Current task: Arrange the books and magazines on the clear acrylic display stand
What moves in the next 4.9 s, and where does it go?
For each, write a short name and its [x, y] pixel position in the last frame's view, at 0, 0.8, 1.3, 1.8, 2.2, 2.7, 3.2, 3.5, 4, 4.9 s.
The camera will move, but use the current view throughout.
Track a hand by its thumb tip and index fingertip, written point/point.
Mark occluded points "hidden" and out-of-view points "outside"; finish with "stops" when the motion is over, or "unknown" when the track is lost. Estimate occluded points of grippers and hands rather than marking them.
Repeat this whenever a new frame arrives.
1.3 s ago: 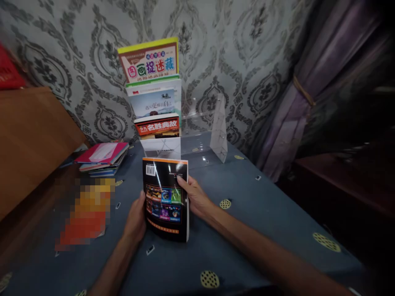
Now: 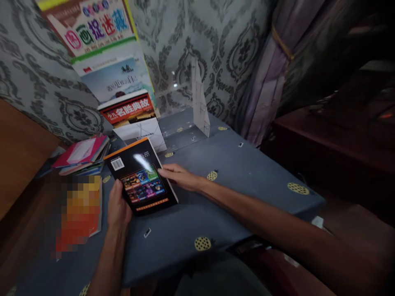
black book with orange stripe: [141, 179] [136, 120] [144, 134] [144, 138] [144, 137] [143, 138] [144, 138] [146, 142] [145, 147] [145, 147]
orange and yellow illustrated book: [80, 213] [80, 213] [80, 213] [80, 213] [80, 213] [80, 213] [80, 213] [80, 213] [89, 212] [153, 238]
left hand: [121, 176]/[128, 170] [114, 126]/[117, 127] [128, 139]/[128, 141] [128, 143]/[127, 144] [128, 143]/[127, 143] [128, 142]/[126, 142] [129, 142]/[127, 143] [105, 164]/[104, 162] [84, 200]/[80, 195] [131, 222]/[135, 205]

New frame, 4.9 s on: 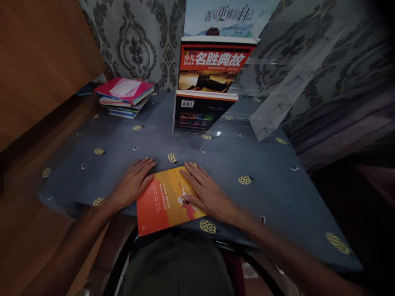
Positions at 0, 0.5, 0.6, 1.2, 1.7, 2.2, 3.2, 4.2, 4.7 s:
orange and yellow illustrated book: [170, 199] [170, 217] [169, 219] [171, 175] [171, 177] [170, 174] [169, 180] [193, 151] [207, 132]
left hand: [151, 175]/[157, 163] [143, 233]/[150, 201] [138, 219]/[150, 200] [151, 153]/[150, 154] [161, 160]/[167, 151] [135, 170]/[129, 160] [161, 183]/[157, 172] [172, 155]/[174, 150] [187, 129]/[185, 125]
right hand: [182, 197]/[177, 171] [196, 227]/[184, 205] [197, 231]/[185, 212] [190, 154]/[186, 156] [173, 166]/[169, 155] [185, 159]/[178, 155] [182, 169]/[181, 161] [208, 147]/[201, 140] [213, 123]/[206, 119]

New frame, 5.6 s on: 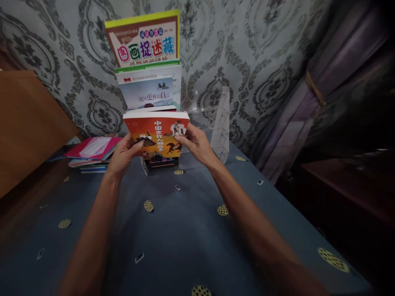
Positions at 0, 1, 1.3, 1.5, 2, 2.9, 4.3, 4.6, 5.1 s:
orange and yellow illustrated book: [159, 136] [158, 145] [158, 145] [159, 154] stops
left hand: [145, 141]/[144, 131] [145, 150]/[147, 140] [144, 150]/[146, 143] [144, 153]/[146, 149] [142, 151]/[141, 149] [141, 150]/[141, 151] stops
right hand: [174, 136]/[170, 127] [171, 142]/[167, 134] [171, 142]/[167, 133] [170, 147]/[170, 143] [173, 146]/[175, 144] [175, 147]/[175, 147] [174, 155]/[175, 151] stops

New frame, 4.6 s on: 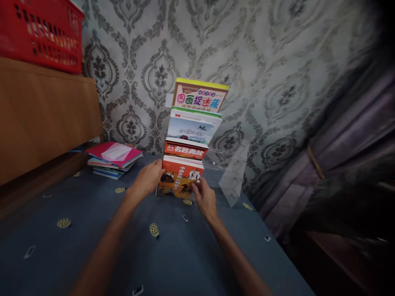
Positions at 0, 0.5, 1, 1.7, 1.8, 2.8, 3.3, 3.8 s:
left hand: [163, 169]/[163, 169] [164, 170]/[162, 171] [172, 170]/[166, 155] [179, 168]/[171, 153] [180, 168]/[171, 153] [176, 171]/[172, 158] [172, 170]/[171, 162] [171, 170]/[171, 161]
right hand: [193, 184]/[192, 179] [193, 185]/[192, 177] [193, 183]/[195, 173] [195, 182]/[197, 168] [195, 182]/[197, 168] [195, 174]/[204, 157] [190, 172]/[199, 156] [188, 173]/[197, 157]

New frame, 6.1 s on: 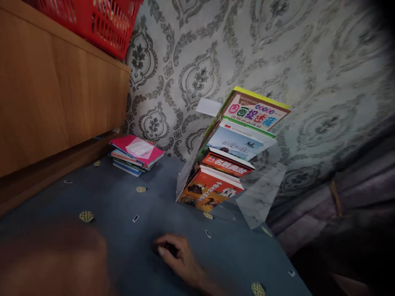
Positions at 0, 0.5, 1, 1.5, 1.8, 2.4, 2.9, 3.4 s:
right hand: [158, 248]/[152, 246] [167, 231]/[161, 236] [221, 208]/[219, 208] [215, 202]/[216, 198] [216, 202]/[217, 198] [209, 208]/[208, 220] [195, 209]/[202, 224] [198, 209]/[200, 224]

